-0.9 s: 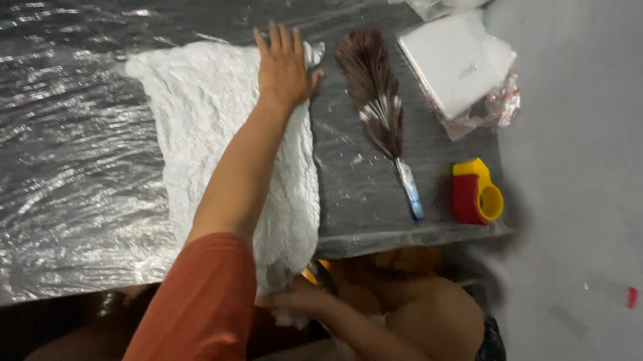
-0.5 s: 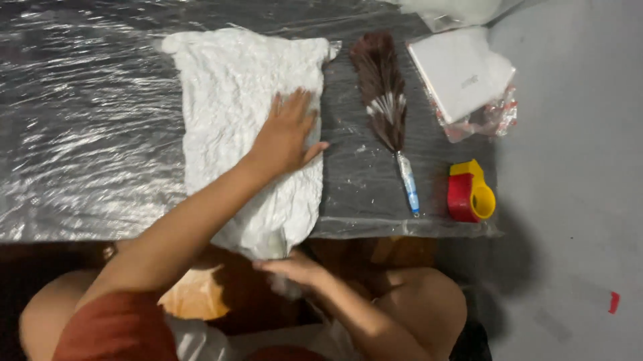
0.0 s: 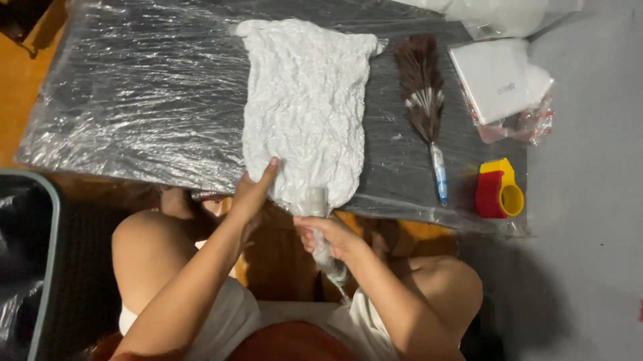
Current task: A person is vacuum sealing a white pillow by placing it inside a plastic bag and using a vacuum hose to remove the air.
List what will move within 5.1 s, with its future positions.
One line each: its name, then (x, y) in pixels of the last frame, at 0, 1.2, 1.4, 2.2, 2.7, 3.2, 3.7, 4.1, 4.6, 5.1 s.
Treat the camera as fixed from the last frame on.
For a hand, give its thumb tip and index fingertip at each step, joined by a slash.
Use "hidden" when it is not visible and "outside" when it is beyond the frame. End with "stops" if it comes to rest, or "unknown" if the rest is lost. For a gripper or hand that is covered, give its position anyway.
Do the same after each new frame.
vacuum hose with grey nozzle: (321, 239) (320, 229) (320, 230) (318, 227) (307, 235) (313, 234) (303, 228) (305, 229) (301, 232) (302, 237)
left hand: (284, 155)/(266, 167) (286, 152)/(287, 161) (286, 157)/(287, 166) (309, 214)/(308, 221) (303, 211)/(312, 226) (300, 221)/(310, 223) (313, 227)/(306, 226) (314, 233)/(303, 234) (311, 240)/(290, 226) (315, 249)/(287, 233)
right hand: (295, 221)/(299, 224) (305, 204)/(301, 208) (303, 204)/(301, 210) (290, 196)/(296, 207) (306, 192)/(294, 204) (293, 200)/(298, 206) (289, 198)/(291, 207) (288, 195)/(291, 200) (291, 182)/(293, 188) (293, 183)/(296, 187)

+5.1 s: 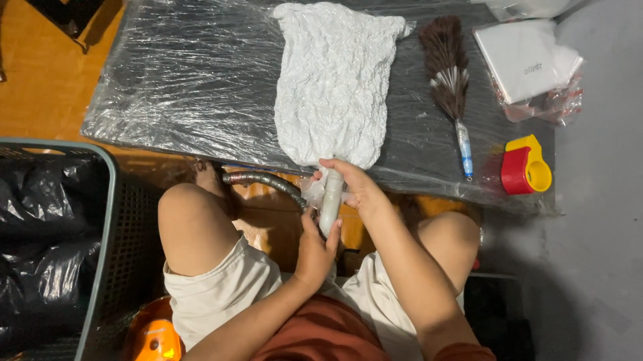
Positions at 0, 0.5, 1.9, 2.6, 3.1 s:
white pillow in clear plastic bag: (335, 84) (340, 78) (341, 73) (338, 75) (330, 101)
vacuum hose with grey nozzle: (330, 209) (336, 220) (358, 199) (362, 223) (362, 223)
left hand: (341, 220)/(314, 207) (336, 245)/(322, 222) (320, 179)/(332, 182) (312, 200)/(323, 201) outside
right hand: (321, 160)/(322, 166) (343, 146)/(348, 155) (350, 158)/(358, 168) (355, 164)/(365, 166) (349, 166)/(360, 164)

